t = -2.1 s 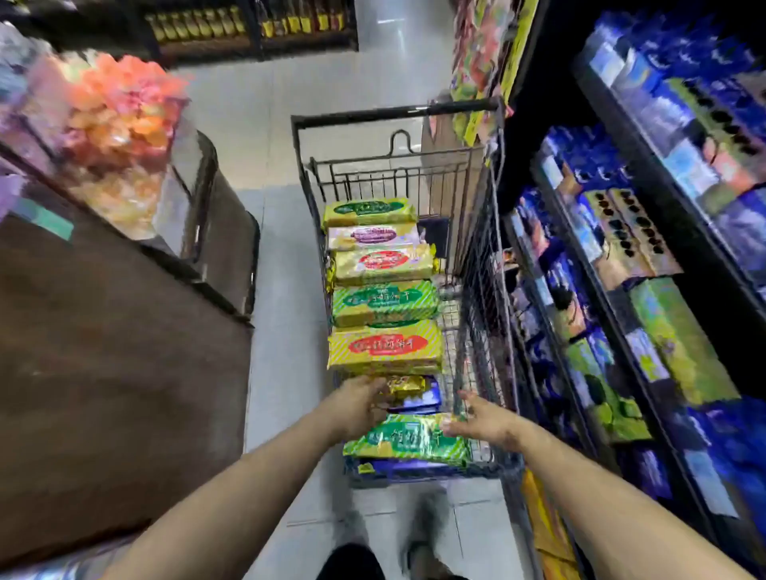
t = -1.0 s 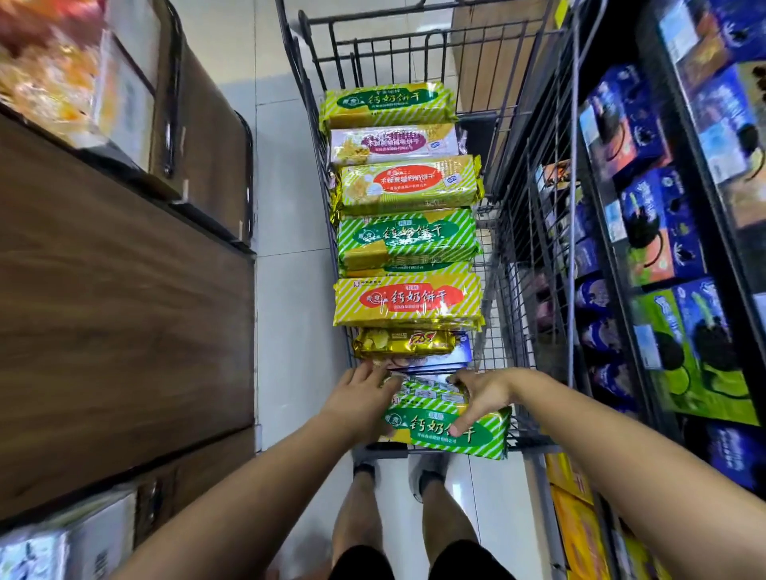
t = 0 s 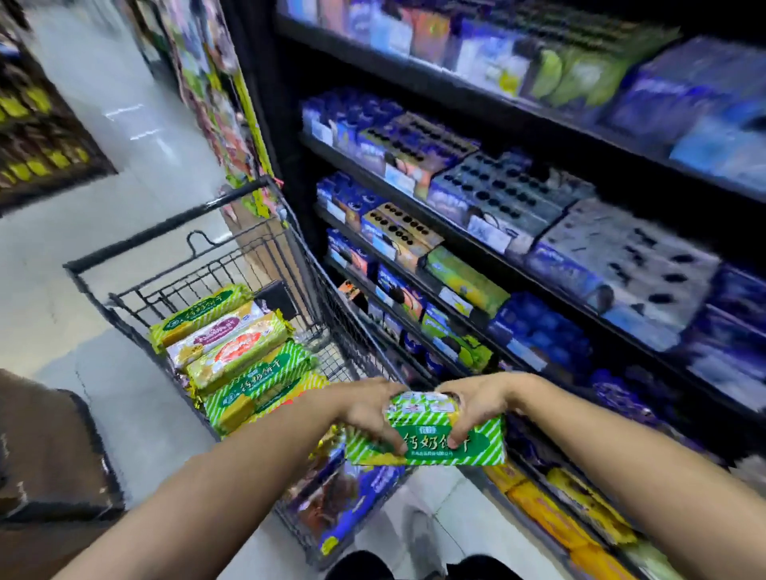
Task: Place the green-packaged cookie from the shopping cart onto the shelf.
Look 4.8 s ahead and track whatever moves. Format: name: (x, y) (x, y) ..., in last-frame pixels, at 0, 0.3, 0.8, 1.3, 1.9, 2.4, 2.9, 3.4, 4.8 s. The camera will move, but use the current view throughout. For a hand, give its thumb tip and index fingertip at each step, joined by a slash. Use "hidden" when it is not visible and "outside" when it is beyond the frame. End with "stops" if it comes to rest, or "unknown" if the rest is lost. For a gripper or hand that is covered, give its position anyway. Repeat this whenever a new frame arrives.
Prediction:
green striped cookie pack: (427, 434) (504, 486) outside outside outside hidden hidden hidden hidden
left hand: (405, 452)/(408, 401) (467, 474)/(477, 388) outside/(694, 578) outside unknown
right hand: (454, 448)/(442, 419) (526, 525)/(526, 480) outside outside unknown

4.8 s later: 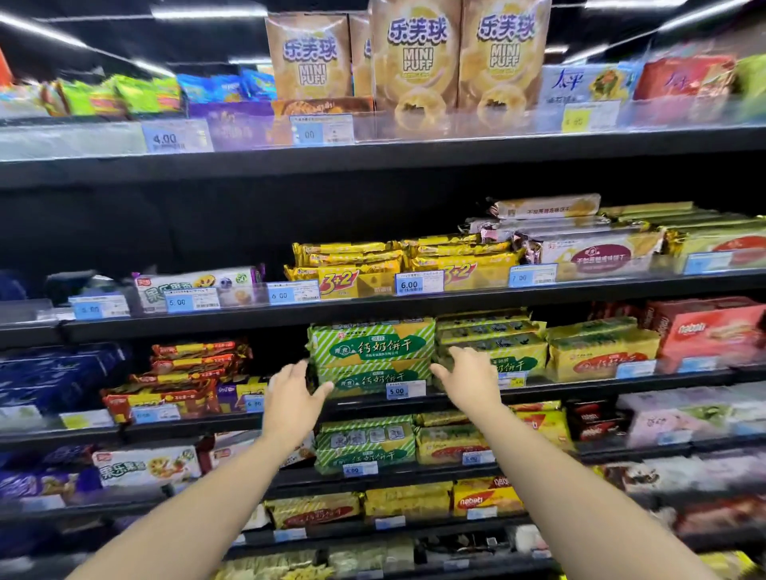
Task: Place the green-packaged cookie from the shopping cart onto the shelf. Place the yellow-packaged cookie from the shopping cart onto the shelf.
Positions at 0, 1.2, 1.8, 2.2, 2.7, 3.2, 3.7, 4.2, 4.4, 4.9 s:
yellow striped cookie pack with red label: hidden outside outside outside outside outside outside outside (132, 573) (327, 532)
left hand: (330, 380)/(303, 364) outside outside outside outside outside outside outside/(1, 573) (60, 499)/(118, 531) (276, 465)/(296, 491)
right hand: (432, 361)/(450, 350) outside outside outside outside outside outside outside outside outside

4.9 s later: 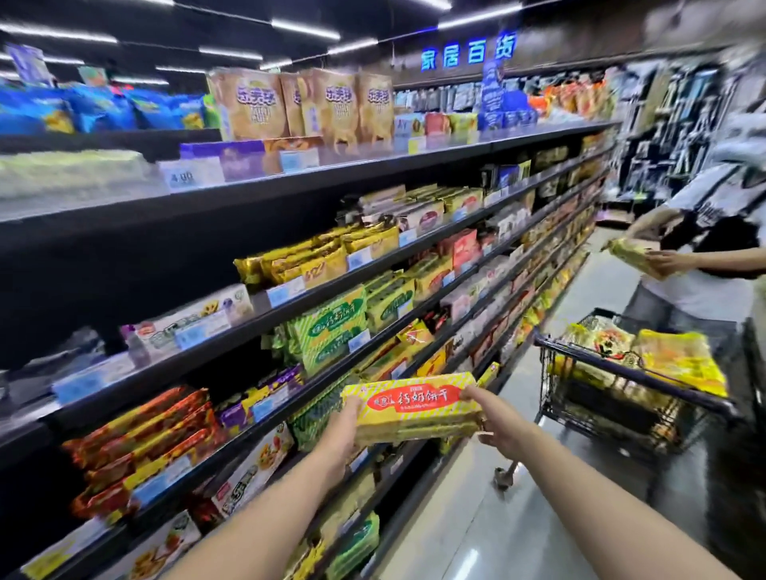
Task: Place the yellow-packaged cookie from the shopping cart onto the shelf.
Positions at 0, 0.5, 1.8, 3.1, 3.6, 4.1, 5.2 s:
yellow striped cookie pack with red label: (412, 405) (453, 341) (442, 287) (395, 279) (392, 280) (395, 279) (461, 318)
left hand: (359, 398)/(367, 414) (425, 343)/(406, 359) (429, 308)/(417, 308) (381, 299)/(370, 294) (399, 311)/(385, 292) (400, 311)/(383, 298) (460, 330)/(434, 338)
right hand: (457, 397)/(457, 406) (490, 328)/(485, 338) (465, 282)/(454, 268) (414, 274)/(408, 262) (412, 276)/(405, 258) (413, 275)/(399, 261) (479, 312)/(456, 304)

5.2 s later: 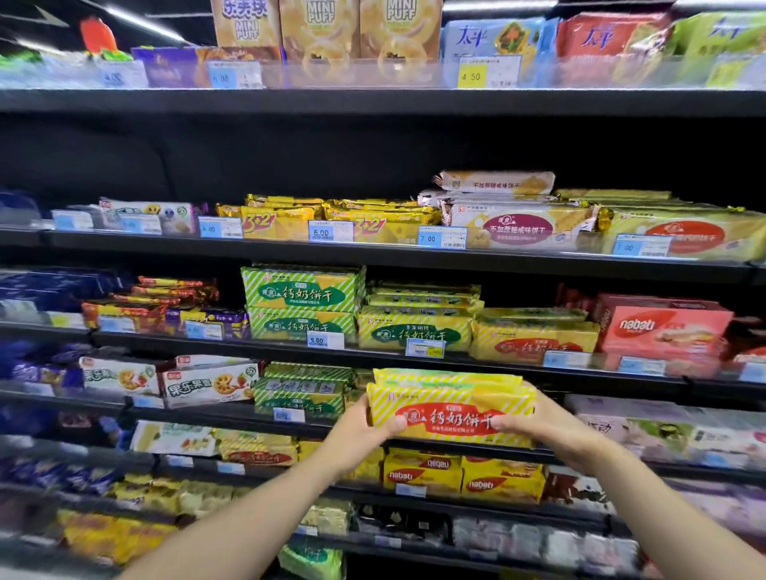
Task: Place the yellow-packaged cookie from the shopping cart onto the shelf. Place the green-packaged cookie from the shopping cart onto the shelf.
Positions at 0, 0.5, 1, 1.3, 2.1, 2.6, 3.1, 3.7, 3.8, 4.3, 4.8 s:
yellow striped cookie pack with red label: (451, 409) (407, 424) (401, 389) (400, 390) stops
left hand: (410, 419)/(393, 404) (371, 433)/(355, 421) (365, 389)/(352, 395) (354, 397)/(347, 390) (348, 429)/(338, 409) (122, 428)/(121, 414) outside outside outside outside outside
right hand: (489, 426)/(487, 390) (434, 437)/(445, 424) (437, 403)/(451, 397) (442, 409)/(452, 407) (400, 425)/(412, 405) (177, 405)/(191, 388) outside outside outside outside outside

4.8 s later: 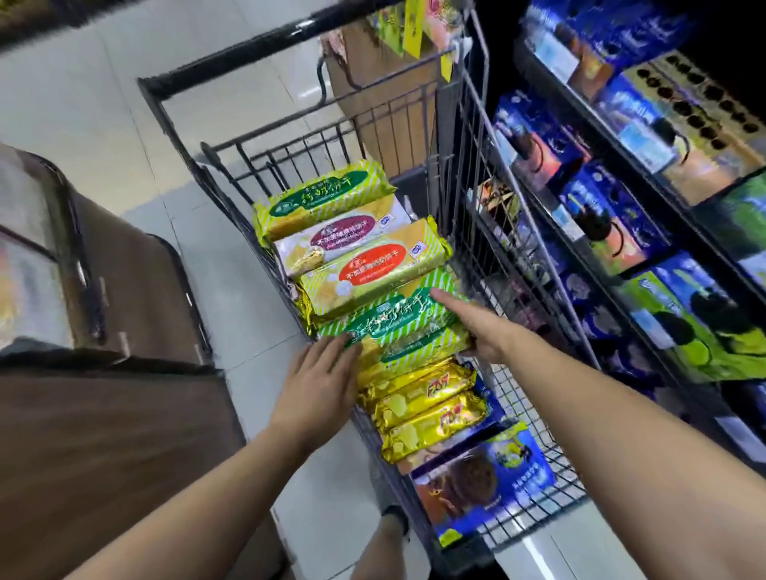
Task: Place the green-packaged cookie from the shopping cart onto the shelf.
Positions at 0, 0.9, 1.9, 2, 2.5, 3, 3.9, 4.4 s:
green striped cookie pack: (389, 321) outside hidden hidden hidden hidden hidden hidden
left hand: (354, 372)/(354, 347) (747, 394)/(699, 410) unknown
right hand: (429, 285)/(436, 297) outside unknown

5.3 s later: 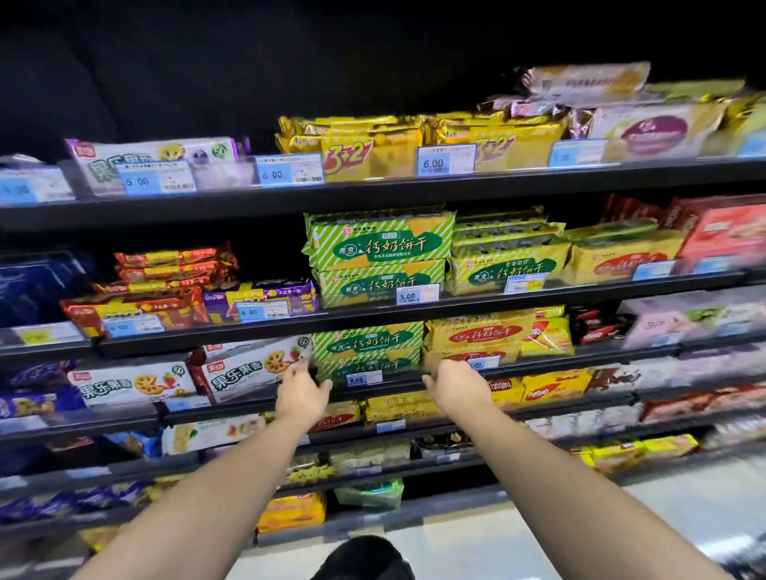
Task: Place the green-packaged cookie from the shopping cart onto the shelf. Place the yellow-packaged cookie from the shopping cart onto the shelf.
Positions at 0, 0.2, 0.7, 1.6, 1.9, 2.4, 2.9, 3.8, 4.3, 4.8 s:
left hand: (329, 380)/(306, 369) (337, 409)/(321, 398) (255, 454)/(258, 426) outside outside outside outside outside outside outside
right hand: (425, 375)/(440, 385) (442, 389)/(449, 391) (344, 416)/(347, 389) outside outside outside outside outside outside outside

